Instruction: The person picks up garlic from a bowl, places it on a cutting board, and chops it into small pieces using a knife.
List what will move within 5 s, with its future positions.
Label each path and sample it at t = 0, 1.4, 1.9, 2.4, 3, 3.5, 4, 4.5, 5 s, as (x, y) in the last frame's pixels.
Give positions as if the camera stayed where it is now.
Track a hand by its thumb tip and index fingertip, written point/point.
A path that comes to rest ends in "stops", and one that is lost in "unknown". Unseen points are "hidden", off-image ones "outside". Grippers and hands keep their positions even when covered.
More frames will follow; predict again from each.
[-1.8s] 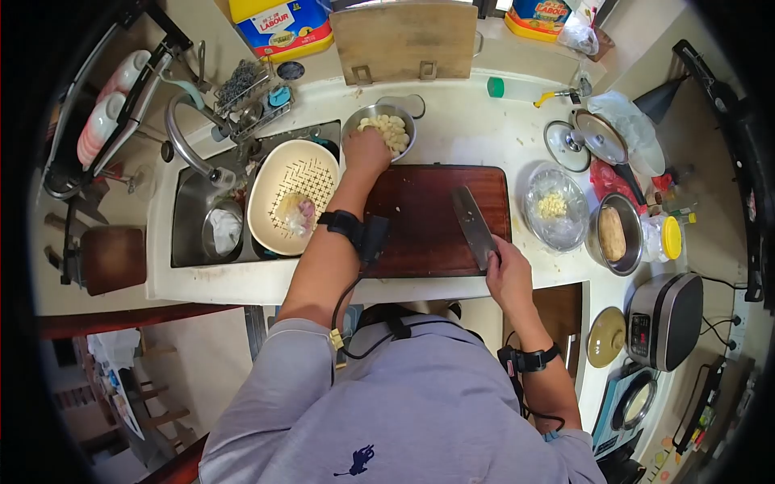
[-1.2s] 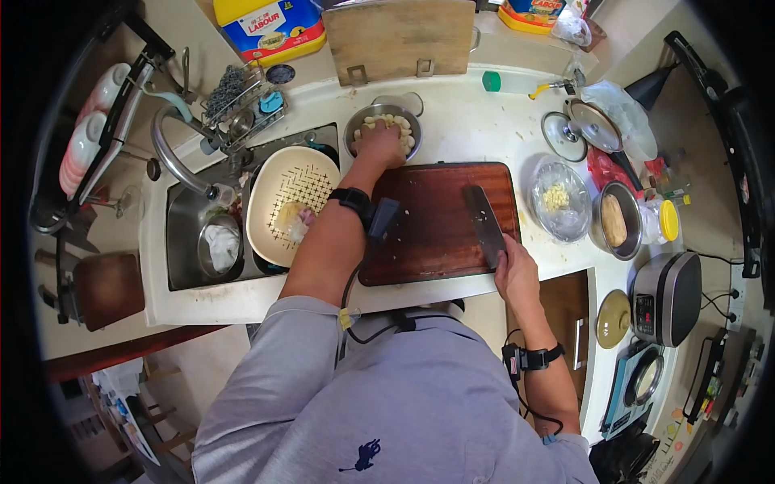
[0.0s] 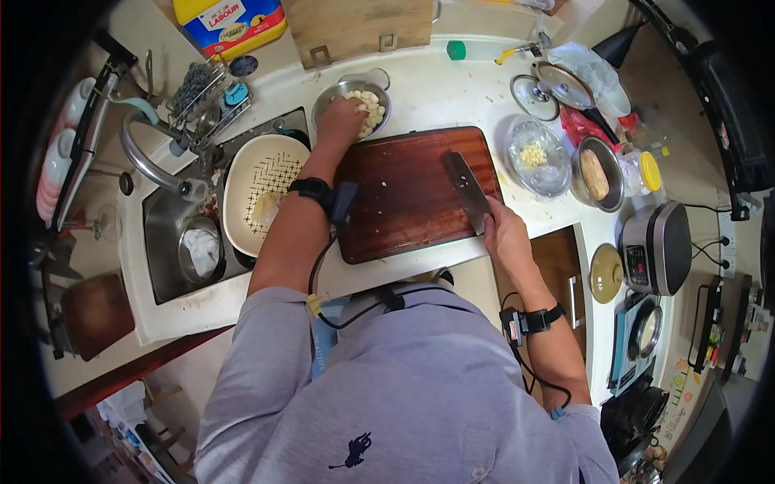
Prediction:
steel cleaver knife: (469, 194) (454, 181) (436, 168) (428, 172) (422, 171) (424, 170) (419, 171) stops
handful of peeled garlic cloves: (356, 113) (415, 190) (420, 186) (419, 187) stops
left hand: (364, 111)/(360, 106) (415, 196)/(402, 170) (424, 200)/(414, 175) (422, 198)/(414, 177) (422, 197)/(413, 177) (422, 198)/(414, 178) (421, 200)/(414, 181) stops
right hand: (489, 215)/(488, 198) (470, 210)/(474, 210) (455, 194)/(460, 192) (449, 205)/(452, 200) (444, 205)/(447, 199) (448, 198)/(451, 195) (441, 207)/(446, 200) (439, 196)/(446, 194) (439, 195)/(445, 191)

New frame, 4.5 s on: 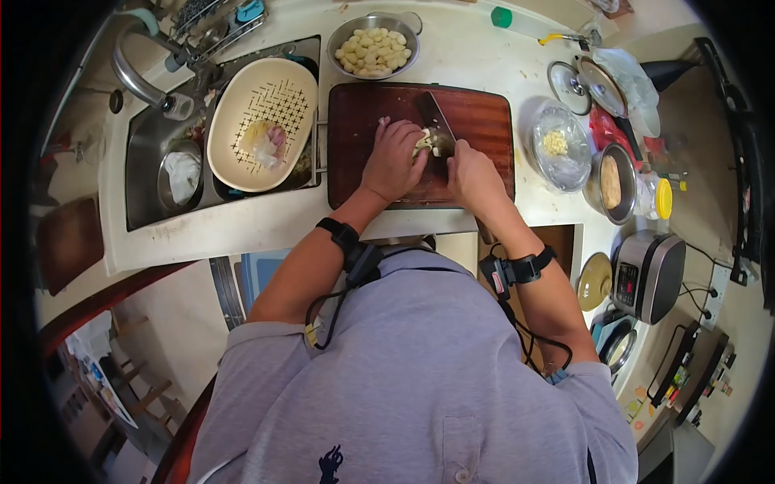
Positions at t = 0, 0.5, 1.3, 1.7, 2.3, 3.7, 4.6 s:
steel cleaver knife: (437, 125) (436, 120) (445, 117) (442, 122) (442, 117) (426, 128) (460, 119)
right hand: (449, 158)/(457, 157) (451, 156)/(458, 154) (458, 150)/(466, 149) (454, 157)/(462, 156) (454, 153)/(461, 151) (441, 163)/(448, 160) (474, 150)/(482, 150)

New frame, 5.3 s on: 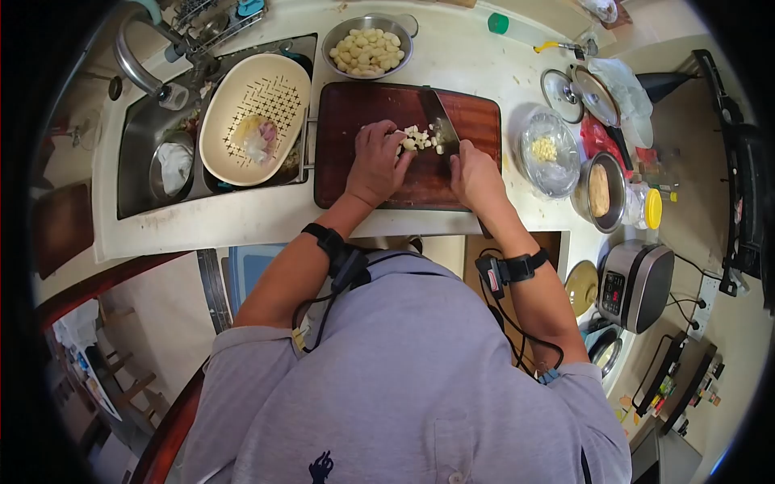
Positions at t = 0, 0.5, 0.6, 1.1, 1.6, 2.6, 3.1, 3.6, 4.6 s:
steel cleaver knife: (441, 121) (432, 120) (424, 127) (426, 127) (418, 127) (420, 126) (420, 128) (411, 128) (411, 126)
right hand: (454, 159)/(463, 158) (443, 156)/(450, 155) (439, 160)/(445, 158) (438, 162)/(446, 161) (433, 158)/(442, 158) (433, 161)/(442, 159) (434, 164)/(441, 164) (427, 163)/(436, 163) (424, 161)/(432, 160)

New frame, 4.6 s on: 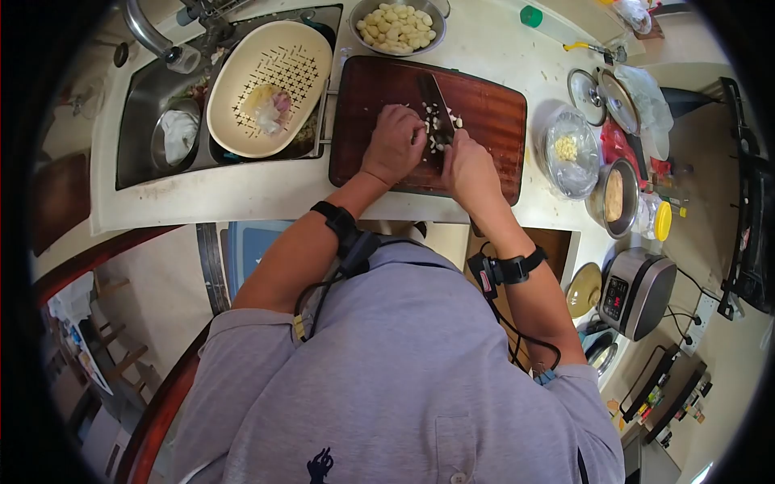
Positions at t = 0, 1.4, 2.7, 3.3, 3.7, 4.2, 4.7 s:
handful of peeled garlic cloves: (435, 128) (417, 131) stops
left hand: (422, 131)/(421, 125) (413, 148)/(409, 122) (415, 147)/(415, 122) (415, 144)/(415, 119) stops

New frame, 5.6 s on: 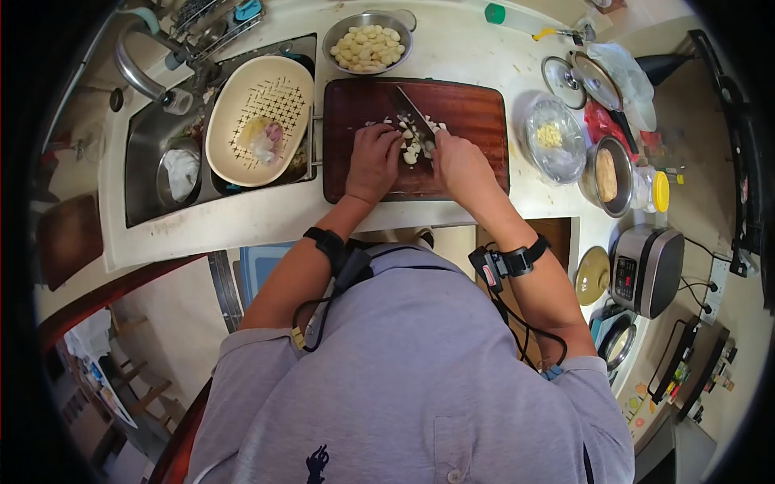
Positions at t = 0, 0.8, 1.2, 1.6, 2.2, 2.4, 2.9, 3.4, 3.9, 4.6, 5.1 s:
left hand: (398, 142)/(398, 134) (392, 140)/(387, 124) (396, 142)/(392, 130) (388, 139)/(383, 127) (405, 158)/(397, 131) (401, 154)/(392, 129) (397, 151)/(392, 134) (396, 152)/(391, 136) (395, 135)/(396, 119) (404, 156)/(397, 131) (406, 153)/(400, 128)
right hand: (441, 152)/(442, 148) (442, 147)/(451, 145) (439, 144)/(448, 141) (441, 150)/(442, 146) (436, 147)/(444, 142) (435, 145)/(444, 141) (428, 149)/(437, 147) (424, 160)/(429, 156) (445, 160)/(449, 158) (440, 160)/(444, 152) (440, 155)/(444, 151)

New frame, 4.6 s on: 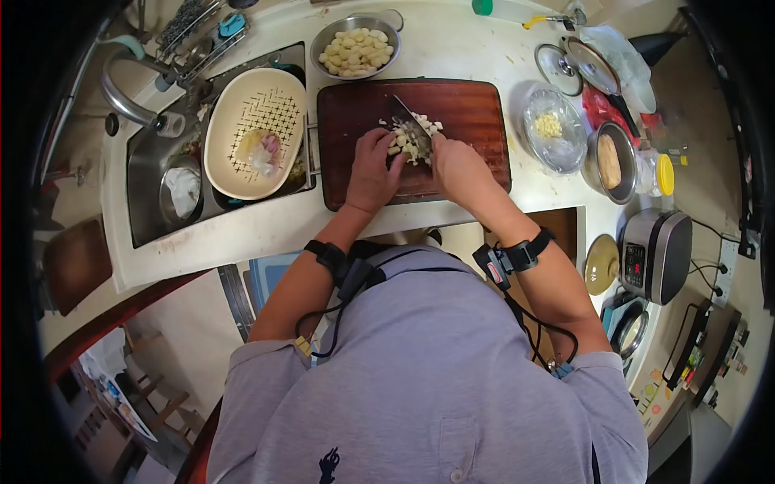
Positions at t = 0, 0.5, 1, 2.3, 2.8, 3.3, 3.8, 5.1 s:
right hand: (437, 160)/(441, 152) (437, 155)/(441, 150) (433, 152)/(435, 146) (424, 149)/(432, 148) (436, 157)/(440, 151) (441, 151)/(447, 149) (434, 155)/(437, 151) (433, 163)/(437, 160)

